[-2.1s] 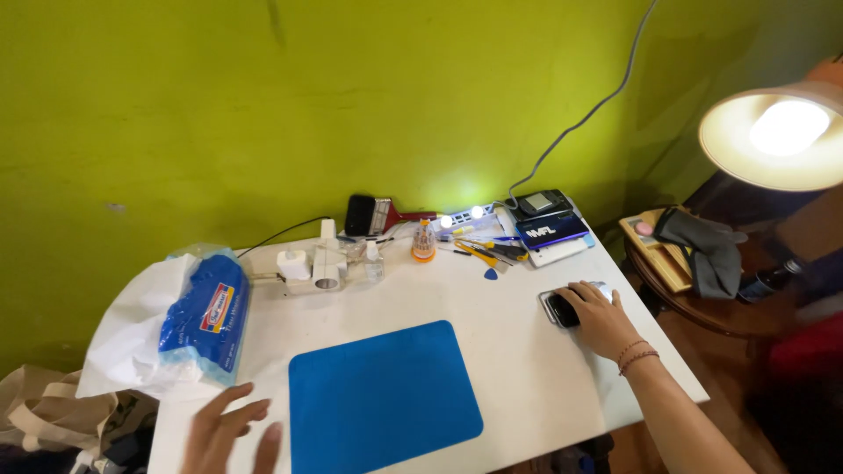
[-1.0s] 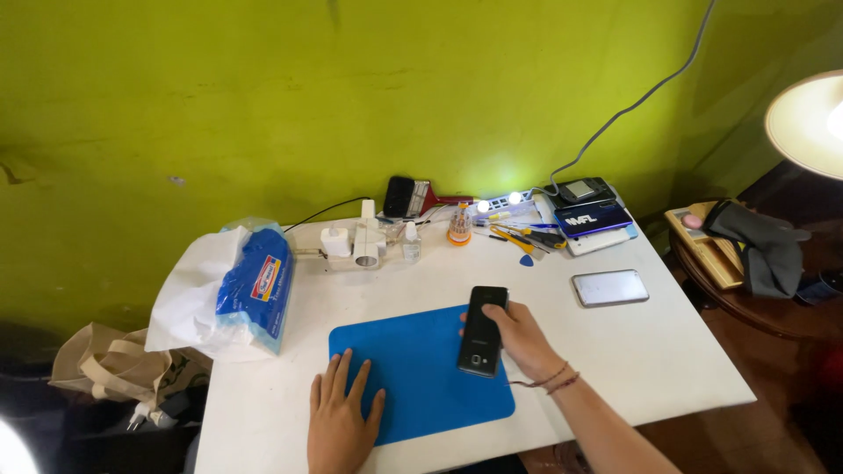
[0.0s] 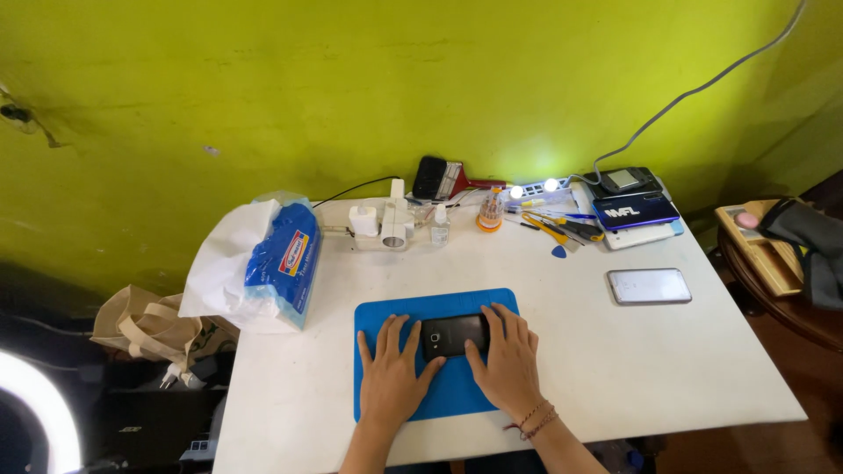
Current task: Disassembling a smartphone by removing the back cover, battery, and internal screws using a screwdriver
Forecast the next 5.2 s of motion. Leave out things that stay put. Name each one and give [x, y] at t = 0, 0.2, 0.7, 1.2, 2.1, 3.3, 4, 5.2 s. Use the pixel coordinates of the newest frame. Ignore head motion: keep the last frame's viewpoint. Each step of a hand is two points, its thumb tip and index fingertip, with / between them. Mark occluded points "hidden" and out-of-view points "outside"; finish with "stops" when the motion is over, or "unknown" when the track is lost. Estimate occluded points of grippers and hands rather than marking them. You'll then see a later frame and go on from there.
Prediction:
black Samsung smartphone: [456, 336] [454, 332] [456, 332] [455, 335] [450, 345] [546, 287] [563, 296] [563, 296]
black phone back cover: [456, 336] [454, 332] [456, 332] [455, 335] [450, 345] [546, 287] [563, 296] [563, 296]
left hand: [442, 358]/[417, 324] [443, 353]/[419, 320] [397, 333]/[388, 313] [384, 325]/[380, 309] [440, 371]/[420, 330] [414, 337]/[405, 314] [420, 341]/[408, 317] [530, 324]/[530, 311]
right hand: [468, 340]/[482, 309] [456, 336]/[468, 301] [456, 351]/[466, 311] [452, 357]/[467, 318] [462, 333]/[473, 309] [530, 303]/[565, 285] [452, 346]/[466, 300] [558, 296]/[589, 266]

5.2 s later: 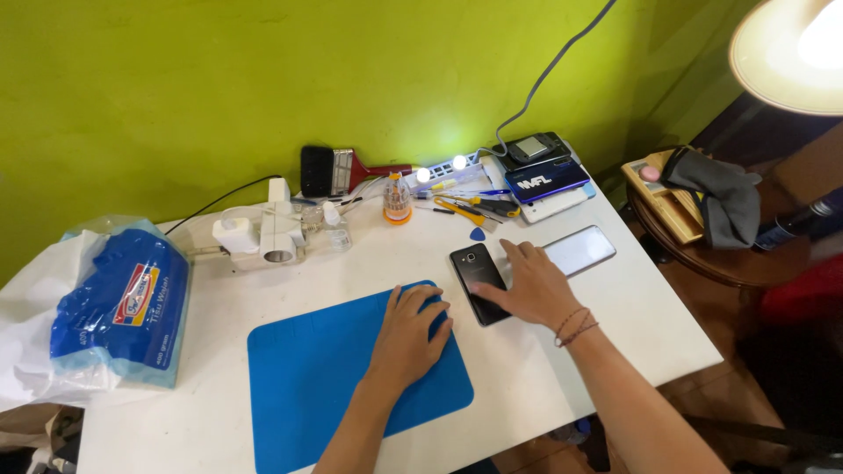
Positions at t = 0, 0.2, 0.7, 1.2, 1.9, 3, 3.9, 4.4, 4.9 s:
black Samsung smartphone: [481, 283] [472, 279] [403, 298] [359, 334] [352, 306] [346, 327] [346, 310] [347, 322] [319, 311]
black phone back cover: [481, 283] [472, 279] [403, 298] [359, 334] [352, 306] [346, 327] [346, 324] [347, 322] [319, 311]
left hand: [449, 322]/[448, 307] [396, 295]/[399, 297] [319, 334]/[310, 310] [361, 370]/[341, 311] [359, 338]/[335, 286] [334, 338]/[312, 292] [336, 330]/[335, 327] [316, 326]/[318, 307] [305, 313]/[301, 305]
right hand: [473, 286]/[503, 245] [454, 291]/[483, 247] [397, 331]/[404, 266] [355, 367]/[350, 302] [352, 328]/[341, 276] [367, 315]/[354, 303] [366, 314]/[354, 309] [364, 327]/[352, 311] [347, 340]/[333, 301]

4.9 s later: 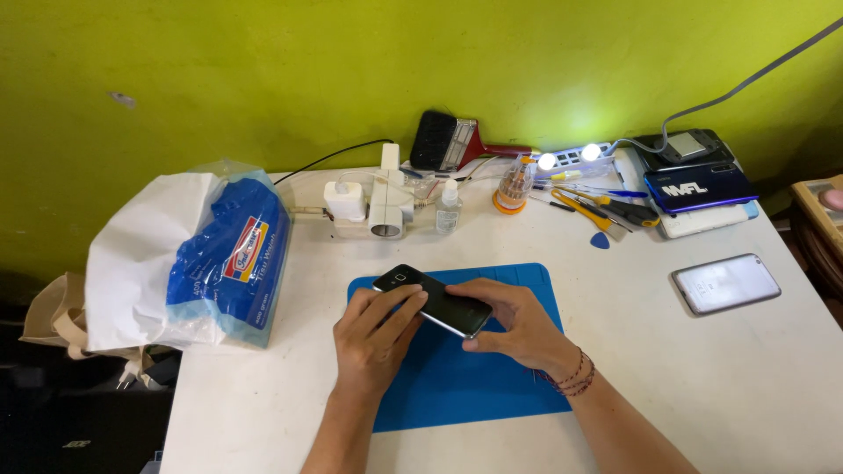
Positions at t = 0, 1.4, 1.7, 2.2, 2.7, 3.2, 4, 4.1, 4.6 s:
black Samsung smartphone: [433, 300] [443, 293] [450, 303] [448, 311] [449, 319] [459, 294] [431, 314] [424, 318] [434, 336]
black phone back cover: [433, 300] hidden hidden hidden hidden [459, 294] [434, 314] [428, 318] hidden
left hand: [421, 301]/[423, 293] [419, 298]/[413, 291] [426, 305]/[420, 295] [439, 323]/[433, 306] [440, 327]/[435, 315] [434, 330]/[412, 263] [404, 307]/[394, 258] [401, 307]/[395, 266] [446, 344]/[435, 265]
right hand: [463, 340]/[446, 291] [468, 300]/[471, 286] [467, 312]/[471, 295] [462, 316]/[463, 303] [460, 314]/[452, 308] [479, 292]/[467, 284] [436, 363]/[430, 299] [433, 386]/[424, 303] [433, 355]/[436, 272]

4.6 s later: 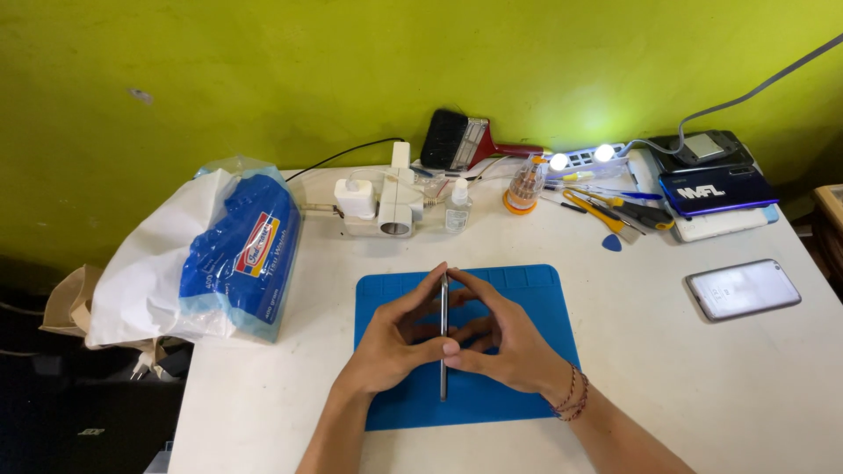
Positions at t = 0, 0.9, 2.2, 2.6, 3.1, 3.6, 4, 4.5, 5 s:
black Samsung smartphone: [444, 334] [446, 350] [440, 330] [419, 326] [422, 303] [432, 296] [447, 308] [452, 294] [457, 295]
black phone back cover: hidden hidden hidden [460, 333] [519, 343] [524, 362] stops
Samsung phone battery: hidden hidden hidden hidden [426, 318] [441, 314] [452, 327] [471, 294] [476, 294]
left hand: [457, 342]/[446, 264] [465, 368]/[467, 291] [460, 337]/[450, 277] [432, 309]/[427, 261] [398, 279]/[410, 263] [403, 284]/[410, 276] [425, 293]/[434, 281] [429, 308]/[420, 261] [445, 333]/[416, 269]
right hand: [443, 354]/[447, 271] [473, 322]/[465, 300] [482, 325]/[454, 278] [479, 306]/[466, 272] [501, 317]/[487, 281] [454, 364]/[466, 278] [432, 381]/[466, 257] [478, 319]/[483, 249] [471, 319]/[487, 249]

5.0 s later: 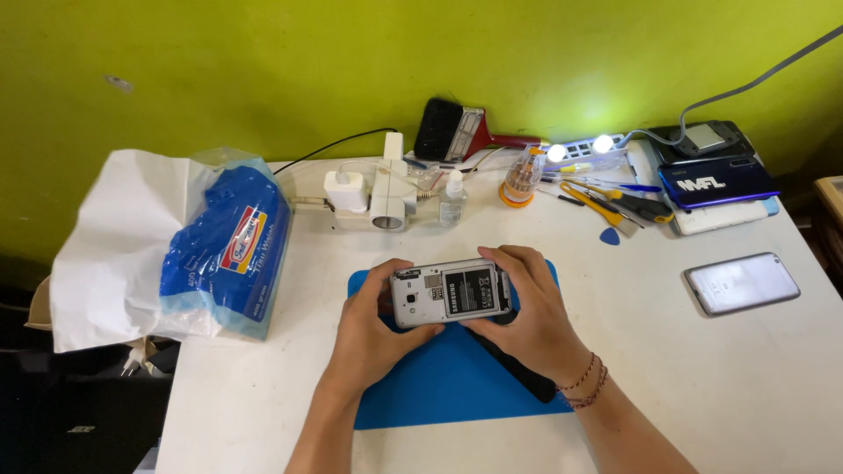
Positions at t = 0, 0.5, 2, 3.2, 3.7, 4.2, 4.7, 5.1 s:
black Samsung smartphone: [450, 292] [428, 301] [443, 305] [454, 316] [455, 319] [451, 321] [455, 300] [449, 301]
Samsung phone battery: [470, 291] [447, 299] [464, 299] [513, 244] stops
left hand: [439, 331]/[409, 265] [414, 334]/[393, 273] [442, 339]/[407, 296] [437, 348]/[419, 296] [441, 358]/[420, 301] [440, 350]/[423, 296] [423, 308]/[393, 267] [438, 312]/[430, 322]
right hand: [466, 317]/[482, 245] [475, 346]/[471, 264] [468, 303]/[481, 285] [526, 264]/[519, 238] [525, 257]/[519, 233] [449, 344]/[455, 290] [478, 298]/[474, 299] [470, 308]/[464, 302]

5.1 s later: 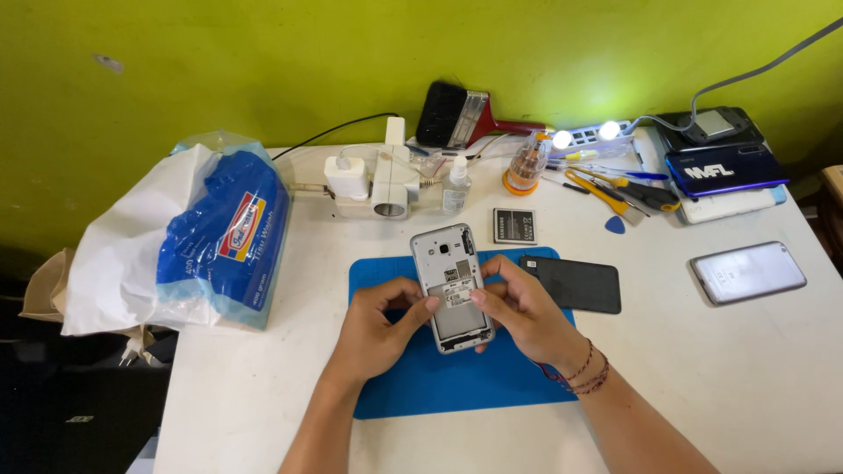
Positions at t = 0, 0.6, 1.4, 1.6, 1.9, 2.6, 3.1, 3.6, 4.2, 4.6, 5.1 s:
black Samsung smartphone: [452, 288] [449, 314] [453, 326] stops
small thin screwdriver: [573, 187] [573, 187] [573, 187] [572, 190] [570, 194] [566, 204] [489, 270] [480, 277] [487, 283] [484, 285] [475, 284]
left hand: [440, 300]/[431, 310] [433, 312]/[414, 333] [422, 297]/[411, 260] [441, 310]/[423, 258] [444, 309]/[426, 265] [447, 317]/[428, 270] [446, 312]/[428, 270] [440, 316]/[431, 271] stops
right hand: [473, 295]/[467, 290] [465, 302]/[480, 307] [550, 229]/[570, 196] [525, 231]/[552, 189] [529, 228]/[555, 193] [570, 205]/[574, 208] [498, 248]/[488, 242] [481, 266]/[475, 264] [474, 281]/[487, 282] [473, 284]/[475, 283] [478, 282]/[460, 264]

